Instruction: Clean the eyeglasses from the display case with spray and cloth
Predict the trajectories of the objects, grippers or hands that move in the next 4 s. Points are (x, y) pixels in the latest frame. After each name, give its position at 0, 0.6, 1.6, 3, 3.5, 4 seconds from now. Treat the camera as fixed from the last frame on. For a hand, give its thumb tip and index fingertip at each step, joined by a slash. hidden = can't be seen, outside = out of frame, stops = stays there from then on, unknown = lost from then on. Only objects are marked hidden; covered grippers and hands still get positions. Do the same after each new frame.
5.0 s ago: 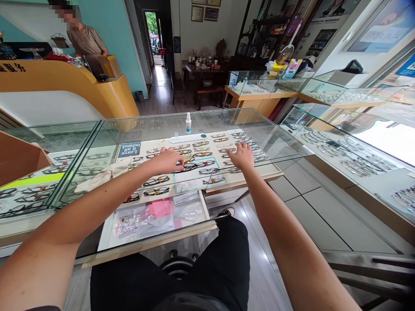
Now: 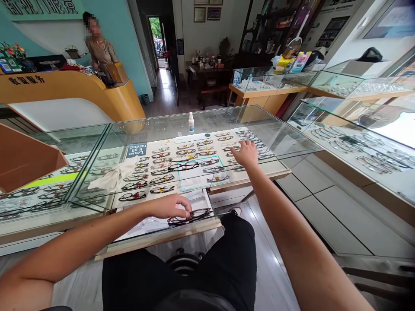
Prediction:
brown eyeglasses with yellow tag: (189, 217) (185, 146) (184, 150) stops
left hand: (192, 217)/(188, 217) (182, 147)/(179, 150) (184, 148)/(182, 149) unknown

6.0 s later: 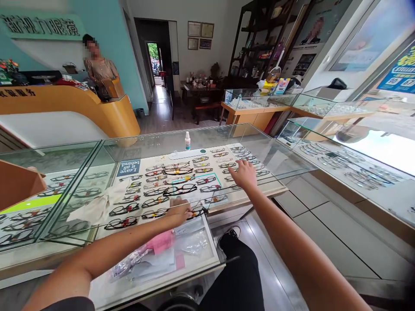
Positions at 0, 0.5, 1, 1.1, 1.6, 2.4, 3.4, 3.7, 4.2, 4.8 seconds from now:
black eyeglasses with red and yellow tag: (193, 213) (196, 249) (177, 156) (177, 155) (174, 154) (176, 157) stops
left hand: (192, 219)/(193, 220) (193, 242)/(190, 242) (180, 157)/(177, 158) (182, 157)/(178, 158) (179, 157)/(174, 157) (179, 160)/(174, 160) (177, 151)/(178, 147) (175, 147)/(178, 145) (176, 153)/(178, 150) (163, 154)/(165, 156)

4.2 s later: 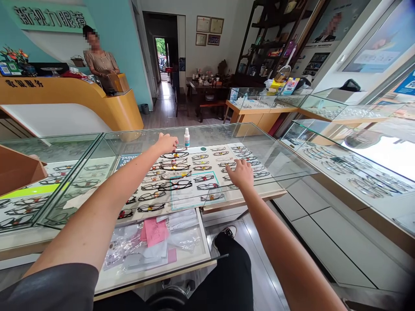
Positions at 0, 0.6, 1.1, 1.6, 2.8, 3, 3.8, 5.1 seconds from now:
black eyeglasses with yellow tag: (151, 207) (151, 207) (151, 207) (151, 207) (153, 208) (154, 207) (130, 250) (140, 189)
black eyeglasses with orange tag: hidden hidden (152, 196) (152, 196) (152, 196) (153, 197) (130, 242) (138, 182)
cream cleaning cloth: (78, 200) (79, 200) (80, 201) (37, 206) (43, 193) (43, 192) (42, 194) (35, 199)
left hand: (175, 149)/(177, 146) (161, 149)/(163, 151) (101, 193)/(106, 182) (92, 187)/(91, 178) (97, 184)/(91, 178) stops
right hand: (228, 165)/(234, 160) (228, 165)/(235, 160) (229, 165)/(236, 161) (231, 166)/(237, 161) (150, 211)/(155, 203) (152, 209)/(157, 203) (140, 248)/(140, 245) (140, 186)/(141, 185)

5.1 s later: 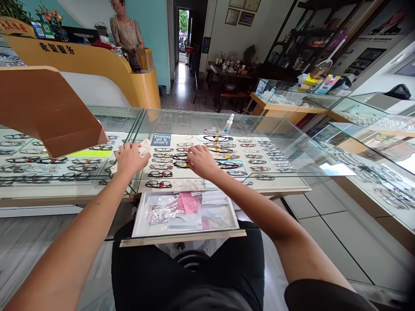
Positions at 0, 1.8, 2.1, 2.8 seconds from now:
dark eyeglasses with red tag: hidden hidden (190, 177) (187, 146)

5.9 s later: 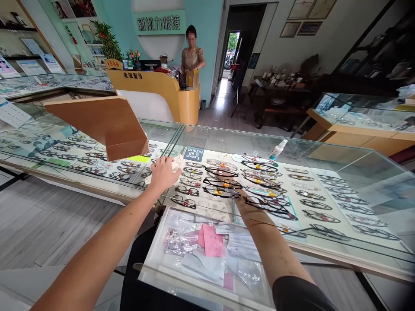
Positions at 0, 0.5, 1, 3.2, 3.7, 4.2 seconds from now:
red-framed eyeglasses: hidden (212, 211) (216, 199) (222, 155) stops

